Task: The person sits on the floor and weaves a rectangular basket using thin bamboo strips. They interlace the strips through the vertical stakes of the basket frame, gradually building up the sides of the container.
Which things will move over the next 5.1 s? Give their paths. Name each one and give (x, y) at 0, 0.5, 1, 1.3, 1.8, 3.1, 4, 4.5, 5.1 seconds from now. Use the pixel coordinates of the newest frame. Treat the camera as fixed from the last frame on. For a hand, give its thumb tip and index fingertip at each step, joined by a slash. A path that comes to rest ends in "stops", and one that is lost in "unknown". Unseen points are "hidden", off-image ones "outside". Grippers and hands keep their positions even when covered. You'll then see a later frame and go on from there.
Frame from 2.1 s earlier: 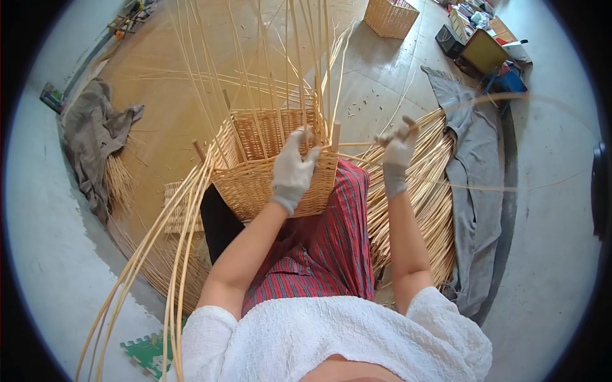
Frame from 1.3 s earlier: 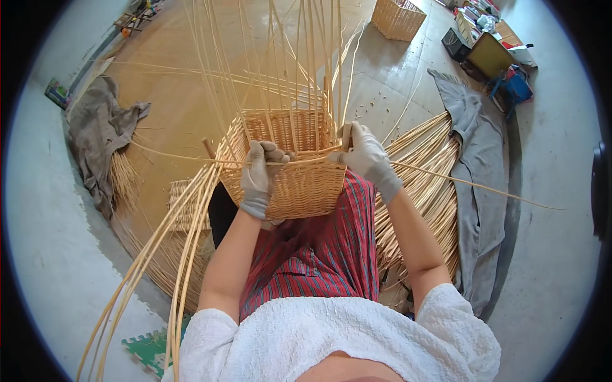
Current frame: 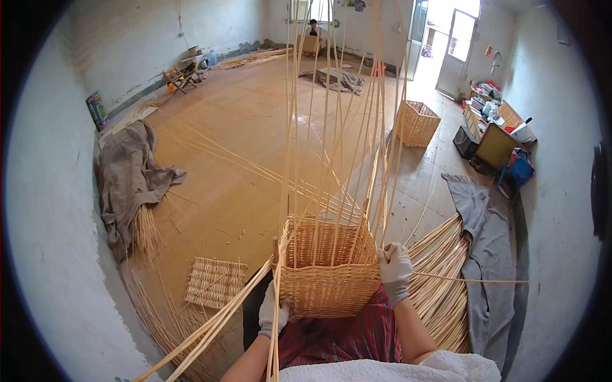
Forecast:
thin bamboo weaving strip: hidden hidden hidden (244, 354) (230, 354) (417, 262) (421, 269) (423, 273) hidden
left hand: (288, 299)/(274, 282) (255, 280)/(253, 281) (262, 295)/(260, 291) (264, 306)/(260, 296) (265, 263)/(275, 254) (293, 272)/(279, 249) (295, 264)/(285, 250) (283, 284)/(280, 274) (322, 261)/(319, 266)
right hand: (380, 252)/(389, 250) (300, 327)/(294, 323) (257, 358)/(244, 351) (256, 360)/(243, 351) (254, 305)/(256, 296) (361, 265)/(360, 259) (294, 203)/(301, 176) (376, 270)/(376, 266) (370, 246)/(375, 226)

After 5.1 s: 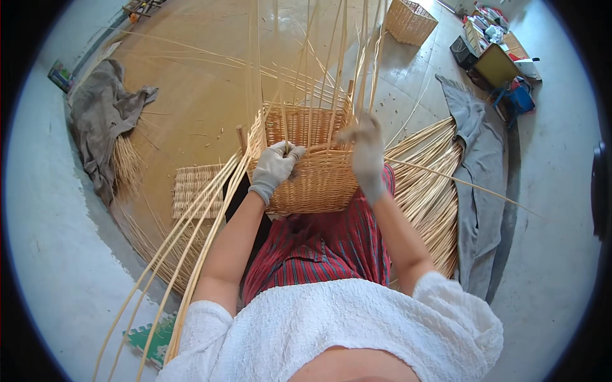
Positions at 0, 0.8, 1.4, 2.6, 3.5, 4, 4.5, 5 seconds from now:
left hand: (301, 148)/(299, 155) (335, 143)/(332, 150) (265, 176)/(254, 170) (254, 178)/(250, 167) (256, 181)/(248, 171) (254, 182)/(246, 171) stops
right hand: (354, 129)/(360, 107) (360, 108)/(368, 85) (336, 198)/(331, 195) unknown

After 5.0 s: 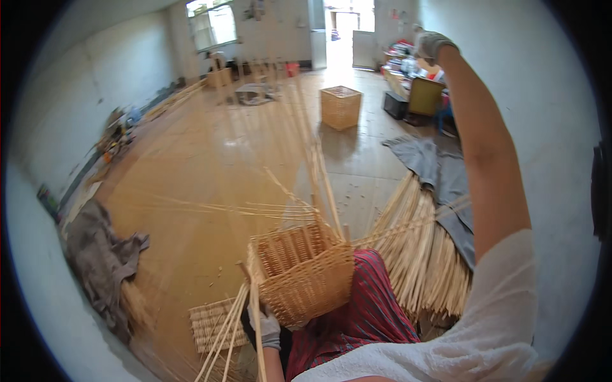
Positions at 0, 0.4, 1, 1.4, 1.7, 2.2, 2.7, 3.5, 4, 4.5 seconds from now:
thin bamboo weaving strip: hidden hidden hidden hidden hidden (232, 357) (367, 197) (397, 202) (399, 193) hidden
left hand: (267, 306)/(254, 297) (270, 306)/(256, 296) (272, 305)/(256, 296) (263, 285)/(249, 278) (249, 301)/(243, 290) (242, 309)/(243, 301) (272, 273)/(269, 266) (293, 260)/(285, 251) (303, 258)/(300, 261) (331, 243)/(327, 249)
right hand: (419, 48)/(416, 26) (502, 46)/(496, 38) (473, 64)/(471, 59) (334, 290)/(312, 283) (289, 349)/(270, 345) (271, 331)/(262, 333) (321, 242)/(321, 237) (330, 248)/(333, 243) (352, 237)/(349, 234) (348, 199)/(344, 182)

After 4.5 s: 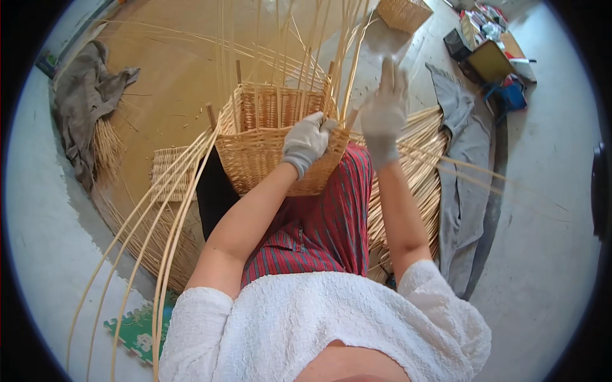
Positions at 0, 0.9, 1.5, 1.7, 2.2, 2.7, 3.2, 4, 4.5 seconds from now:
thin bamboo weaving strip: hidden (221, 264) (400, 154) (380, 183) (363, 136) (296, 108) (394, 115) hidden hidden
left hand: (329, 120)/(321, 124) (188, 153)/(186, 136) (246, 139)/(237, 121) (246, 137)/(234, 122) (237, 130)/(219, 113) (275, 122)/(276, 131) (280, 114)/(268, 108) (316, 127)/(309, 127) (223, 160)/(212, 138)
right hand: (375, 81)/(381, 59) (242, 240)/(256, 224) (316, 130)/(316, 122) (299, 139)/(296, 132) (326, 126)/(332, 110) (307, 98)/(309, 81) (326, 133)/(318, 129) (352, 163)/(351, 150) (225, 77)/(249, 75)

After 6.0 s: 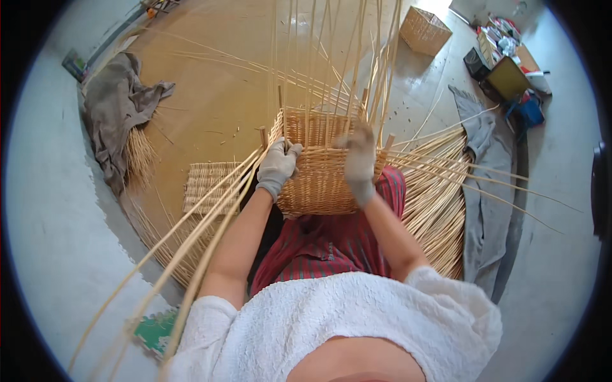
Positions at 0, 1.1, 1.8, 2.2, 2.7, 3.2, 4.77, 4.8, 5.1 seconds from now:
left hand: (300, 144)/(295, 151) (334, 138)/(329, 148) (369, 141)/(359, 145) (375, 160)/(359, 137) (400, 121)/(392, 100) (257, 168)/(251, 165) (294, 146)/(286, 144) (294, 147)/(286, 145) (278, 159)/(268, 153)
right hand: (343, 124)/(340, 110) (363, 102)/(376, 75) (404, 95)/(407, 84) (373, 174)/(371, 160) (378, 148)/(387, 146) (375, 147)/(383, 137) (298, 76)/(299, 57) (299, 77)/(301, 57) (376, 156)/(373, 155)

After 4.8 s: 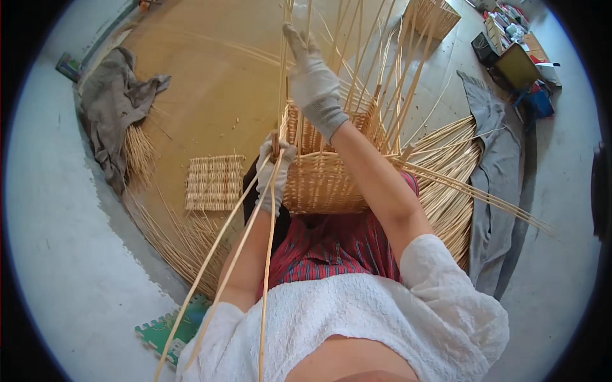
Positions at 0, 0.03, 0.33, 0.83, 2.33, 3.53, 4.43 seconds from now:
left hand: (295, 146)/(286, 144) (295, 147)/(286, 144) (279, 160)/(267, 154) (323, 145)/(317, 153) (265, 160)/(259, 152) (308, 146)/(306, 144) (352, 142)/(346, 139)
right hand: (296, 71)/(296, 50) (298, 73)/(299, 49) (385, 156)/(381, 153) (349, 103)/(348, 77) (321, 194)/(315, 176) (366, 135)/(367, 119) (398, 164)/(391, 157)

